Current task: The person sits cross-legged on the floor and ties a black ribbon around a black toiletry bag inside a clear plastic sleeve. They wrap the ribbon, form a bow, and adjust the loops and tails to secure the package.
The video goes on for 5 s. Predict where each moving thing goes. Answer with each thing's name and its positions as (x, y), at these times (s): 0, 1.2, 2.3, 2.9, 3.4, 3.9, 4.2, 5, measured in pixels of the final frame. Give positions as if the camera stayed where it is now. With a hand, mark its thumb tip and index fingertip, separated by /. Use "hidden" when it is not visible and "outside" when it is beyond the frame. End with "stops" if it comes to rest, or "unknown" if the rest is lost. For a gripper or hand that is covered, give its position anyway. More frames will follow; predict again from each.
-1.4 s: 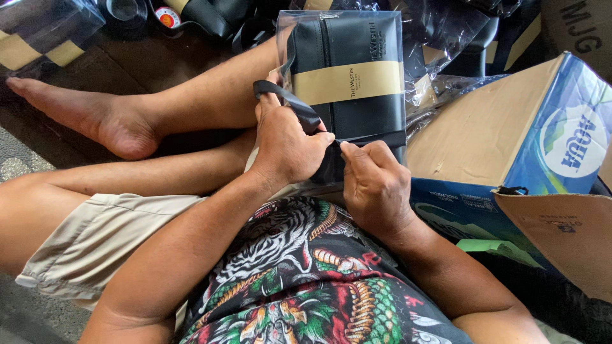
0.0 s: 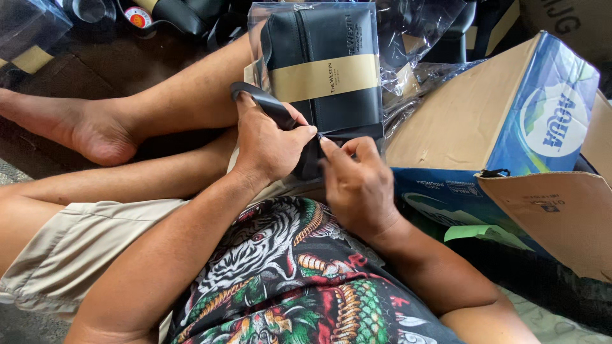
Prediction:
black toiletry bag in clear plastic sleeve: (319, 91) (319, 90) (320, 91) (309, 78) (301, 75) (302, 72) (299, 68) (285, 72)
black satin ribbon: (301, 126) (314, 128) (306, 130) (310, 125) (304, 124) (303, 123) (302, 124) (286, 127)
left hand: (305, 130)/(296, 129) (310, 156)/(308, 147) (314, 138)/(299, 128) (309, 119)/(297, 114) (295, 119)/(284, 116) (298, 123)/(285, 116) (298, 124)/(285, 119) (278, 134)/(277, 140)
right hand: (325, 159)/(322, 142) (339, 128)/(331, 129) (322, 164)/(318, 155) (324, 166)/(319, 143) (323, 172)/(312, 153) (327, 175)/(315, 156) (335, 174)/(318, 153) (339, 127)/(324, 124)

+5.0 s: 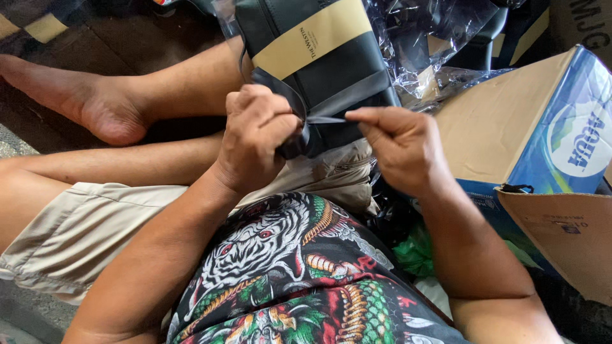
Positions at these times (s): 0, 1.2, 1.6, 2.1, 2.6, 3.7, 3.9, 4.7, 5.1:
black toiletry bag in clear plastic sleeve: (314, 59) (346, 57) (353, 68) (348, 64) stops
black satin ribbon: (308, 117) (330, 124) (336, 131) (334, 124) (330, 127) (313, 116) (325, 114) (337, 114) (341, 111)
left hand: (300, 122)/(298, 129) (321, 121)/(316, 126) (324, 125)/(326, 131) (319, 128)/(325, 126) (316, 114)/(302, 125) (282, 126)/(200, 86) (324, 129)/(311, 109) (321, 119)/(314, 121) (318, 131)/(330, 120)
right hand: (362, 121)/(346, 117) (375, 152)/(359, 150) (359, 153)/(361, 119) (352, 124)/(347, 117) (348, 126)/(345, 121) (348, 122)/(342, 119) (350, 122)/(343, 119) (352, 114)/(345, 108) (351, 111)/(348, 106)

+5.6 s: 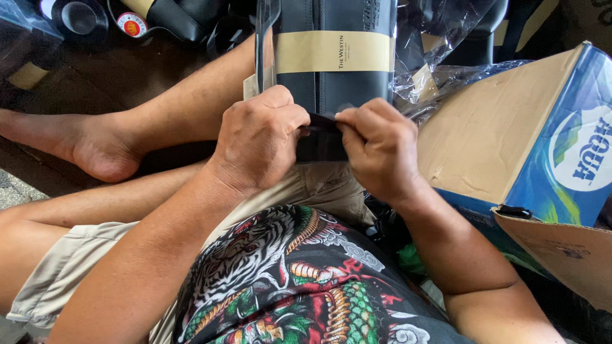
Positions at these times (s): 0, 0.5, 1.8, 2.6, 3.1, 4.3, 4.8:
left hand: (298, 121)/(302, 133) (298, 119)/(296, 130) (295, 121)/(283, 142) (294, 137)/(289, 130) (307, 126)/(297, 129) (315, 113)/(315, 114) (327, 120)/(302, 91)
right hand: (342, 122)/(336, 117) (334, 144)/(326, 138) (341, 131)/(331, 116) (343, 132)/(330, 122) (340, 130)/(332, 115) (332, 154)/(330, 127) (329, 167)/(325, 131)

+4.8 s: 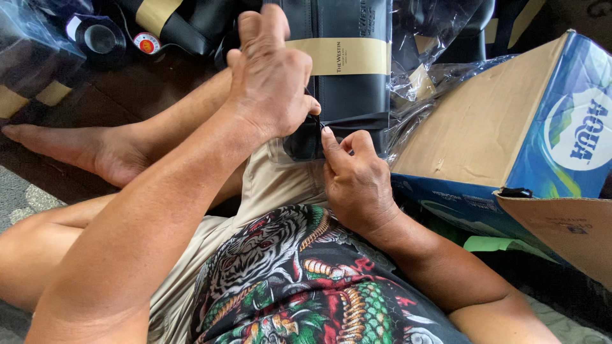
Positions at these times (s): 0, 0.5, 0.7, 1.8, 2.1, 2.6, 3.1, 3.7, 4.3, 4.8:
black toiletry bag in clear plastic sleeve: (329, 71) (330, 70) (327, 69) (321, 58) (294, 22) outside outside (253, 23) (297, 135) (316, 106)
black satin ribbon: (319, 122) (320, 121) (321, 119) (315, 113) (293, 81) (249, 31) (221, 20) (245, 117) (254, 184) outside
left hand: (326, 117)/(301, 92) (313, 93)/(284, 93) (317, 90)/(284, 93) (303, 82)/(277, 89) (271, 49)/(242, 64) outside/(158, 21) outside/(103, 9) (157, 80)/(116, 98) (233, 162)/(185, 149) (282, 136)/(253, 132)
right hand: (331, 163)/(325, 128) (327, 159)/(322, 128) (325, 159)/(321, 127) (321, 169)/(319, 139) (320, 171)/(310, 153) (309, 166)/(324, 145) (314, 171)/(322, 153) (314, 102)/(325, 100) outside outside

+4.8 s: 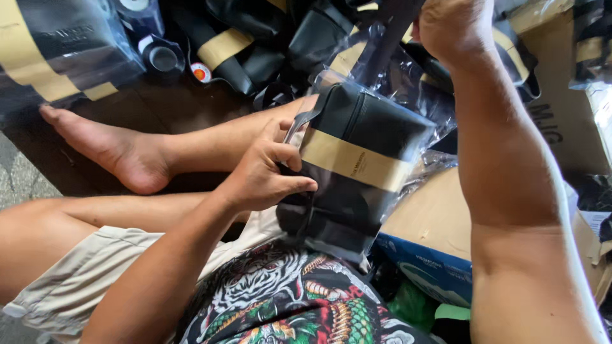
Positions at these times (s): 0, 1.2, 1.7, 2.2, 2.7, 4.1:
black toiletry bag in clear plastic sleeve: (352, 170) (329, 151) (333, 155) (345, 155) (347, 157) (353, 168)
black satin ribbon: (373, 62) (339, 129) (341, 144) (354, 156) (355, 160) (357, 214)
left hand: (317, 187)/(294, 178) (317, 186)/(312, 185) (309, 196)/(313, 199) (338, 208)/(341, 205) (331, 197)/(331, 199) (346, 199)/(347, 198)
right hand: (407, 25)/(411, 34) (340, 156)/(377, 109) (338, 185)/(371, 145) (376, 185)/(411, 151) (374, 201)/(404, 174) (348, 260)/(343, 261)

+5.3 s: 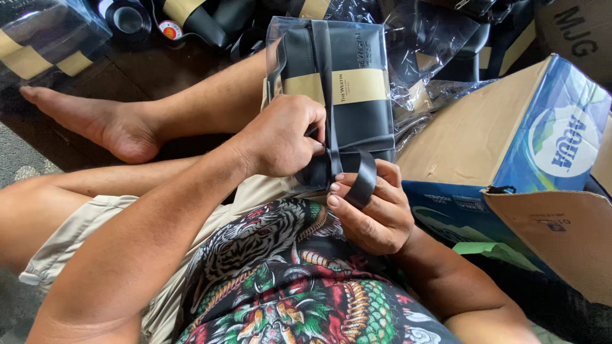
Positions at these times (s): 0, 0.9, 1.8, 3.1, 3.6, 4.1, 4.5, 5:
black toiletry bag in clear plastic sleeve: (333, 99) (331, 98) (332, 96) (335, 98) (344, 95) (346, 94) (343, 93) (336, 95)
black satin ribbon: (334, 148) (332, 146) (351, 132) (342, 140) (361, 142) (368, 141) (371, 139) (402, 124)
left hand: (324, 148)/(323, 145) (319, 140)/(325, 140) (324, 142)/(327, 138) (324, 133)/(331, 137) (331, 137)/(333, 134) (330, 138)/(332, 135) (330, 140)/(331, 137) (325, 145)/(325, 142)
right hand: (337, 209)/(326, 205) (339, 195)/(351, 162) (356, 160)/(356, 147) (360, 161)/(353, 155) (370, 166)/(361, 156) (377, 165)/(374, 156) (384, 170)/(380, 159) (417, 158)/(416, 141)

